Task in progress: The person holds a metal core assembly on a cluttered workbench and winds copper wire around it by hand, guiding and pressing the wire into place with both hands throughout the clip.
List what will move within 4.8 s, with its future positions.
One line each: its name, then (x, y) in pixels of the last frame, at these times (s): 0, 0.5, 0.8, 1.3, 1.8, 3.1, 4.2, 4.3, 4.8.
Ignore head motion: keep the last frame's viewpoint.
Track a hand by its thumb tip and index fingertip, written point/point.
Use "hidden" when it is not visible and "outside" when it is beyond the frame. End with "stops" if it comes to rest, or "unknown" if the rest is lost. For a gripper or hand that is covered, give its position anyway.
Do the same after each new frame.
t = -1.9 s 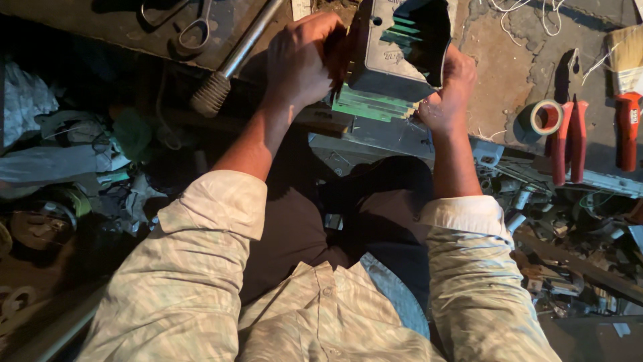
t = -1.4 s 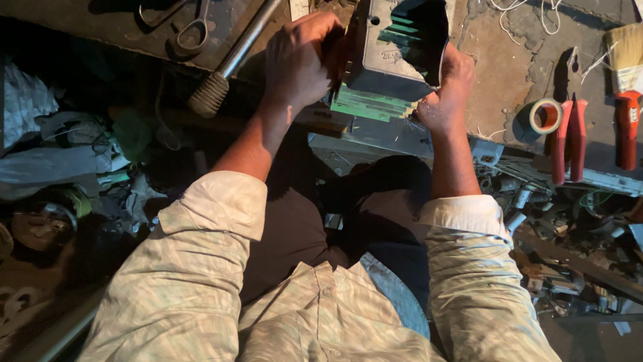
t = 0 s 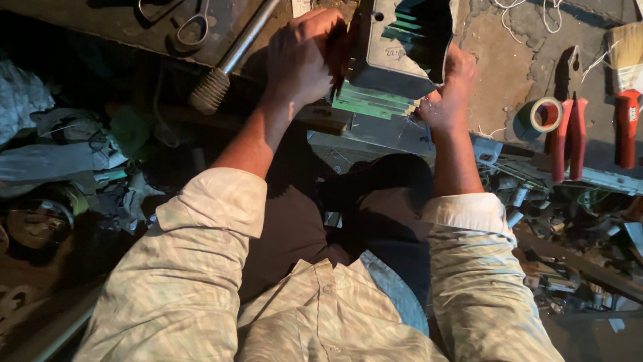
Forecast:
left hand: (350, 40)/(340, 30) (350, 48)/(338, 38) (345, 62)/(317, 26) (353, 49)/(337, 34) (353, 56)/(332, 29) (352, 40)/(331, 31) (354, 38)/(339, 43) stops
right hand: (412, 69)/(426, 49) (418, 77)/(435, 48) (417, 74)/(445, 43) (416, 75)/(444, 43) (417, 74)/(431, 55) (418, 75)/(435, 48) (409, 59)/(421, 34) (409, 60)/(420, 37) (402, 61)/(415, 38)

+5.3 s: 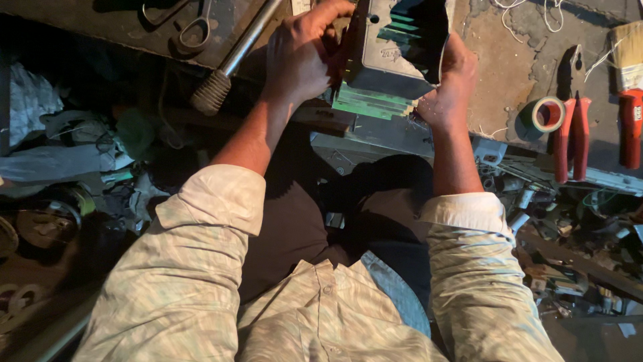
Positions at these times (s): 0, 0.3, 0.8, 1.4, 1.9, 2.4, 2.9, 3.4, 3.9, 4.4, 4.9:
left hand: (359, 37)/(349, 15) (356, 39)/(350, 13) (363, 39)/(349, 33) (359, 40)/(348, 36) (363, 42)/(349, 36) (360, 45)/(347, 37) (359, 46)/(348, 35) (363, 42)/(348, 33) (361, 38)/(340, 50) (356, 40)/(337, 40) (358, 34)/(337, 53)
right hand: (400, 61)/(419, 28) (402, 62)/(417, 43) (408, 63)/(415, 45) (409, 63)/(414, 47) (416, 51)/(413, 41) (409, 54)/(411, 45) (417, 52)/(412, 41) (406, 63)/(420, 39) (411, 73)/(417, 47) (413, 70)/(427, 51) (417, 77)/(434, 48)

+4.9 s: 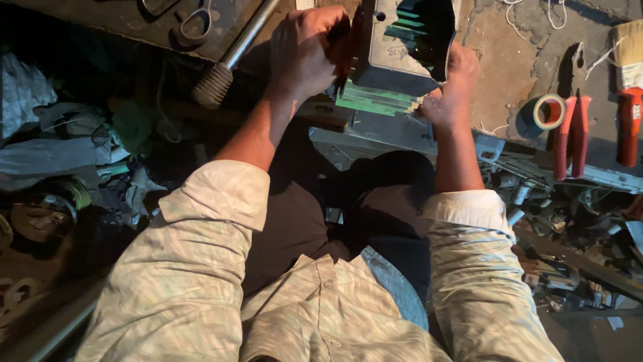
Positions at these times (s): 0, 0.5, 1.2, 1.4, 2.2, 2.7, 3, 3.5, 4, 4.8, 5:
metal motor stator housing with green fins: (397, 52) (394, 52) (396, 51) (396, 51) (394, 51) (394, 49) (394, 51) (394, 52) (387, 54) (380, 55) (381, 54)
left hand: (360, 28)/(339, 47) (357, 40)/(333, 21) (363, 24)/(340, 44) (363, 24)/(342, 41) (358, 27)/(340, 36) (359, 32)/(338, 27) (357, 30)/(337, 23) (363, 30)/(338, 39) (358, 33)/(328, 41) (347, 33)/(331, 43) (347, 33)/(332, 47)
right hand: (418, 73)/(436, 44) (414, 71)/(433, 43) (417, 71)/(437, 44) (418, 72)/(436, 43) (410, 64)/(423, 55) (442, 74)/(446, 73) (393, 164)/(396, 160) (470, 80)/(464, 64) (421, 148)/(427, 125) (396, 69)/(406, 47) (408, 87)/(406, 56)

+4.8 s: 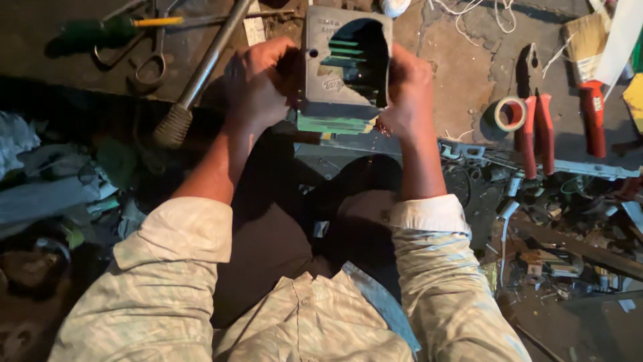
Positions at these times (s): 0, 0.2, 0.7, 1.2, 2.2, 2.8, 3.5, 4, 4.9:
right hand: (361, 85)/(368, 64) (376, 101)/(370, 71) (366, 69)/(363, 51) (355, 71)/(372, 57) (364, 72)/(368, 49) stops

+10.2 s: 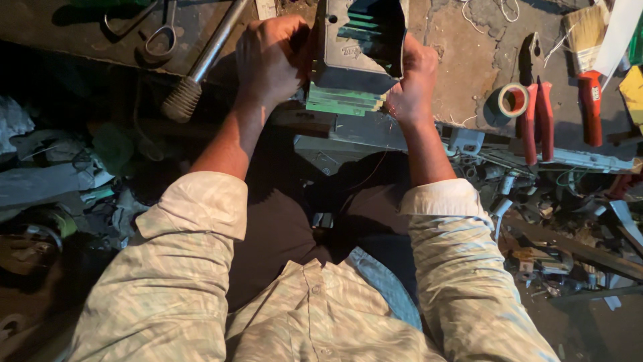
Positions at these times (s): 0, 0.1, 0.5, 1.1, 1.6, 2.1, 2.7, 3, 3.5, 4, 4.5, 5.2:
left hand: (320, 32)/(305, 49) (319, 32)/(304, 49) (321, 30)/(301, 48) (317, 40)/(296, 33) (319, 37)/(298, 44) (320, 35)/(300, 43) (319, 34)/(303, 48) (319, 31)/(303, 51) (318, 33)/(304, 41) (314, 34)/(301, 42) (312, 36)/(305, 36) (310, 44)/(293, 22)
right hand: (370, 57)/(372, 42) (370, 56)/(373, 43) (365, 60)/(375, 41) (360, 58)/(371, 43) (364, 58)/(374, 42) (367, 59)/(377, 45) (368, 59)/(376, 48) (367, 60)/(377, 50) (379, 51)/(387, 49) (380, 44)/(387, 46) (367, 49)/(383, 55) (367, 49)/(380, 47)

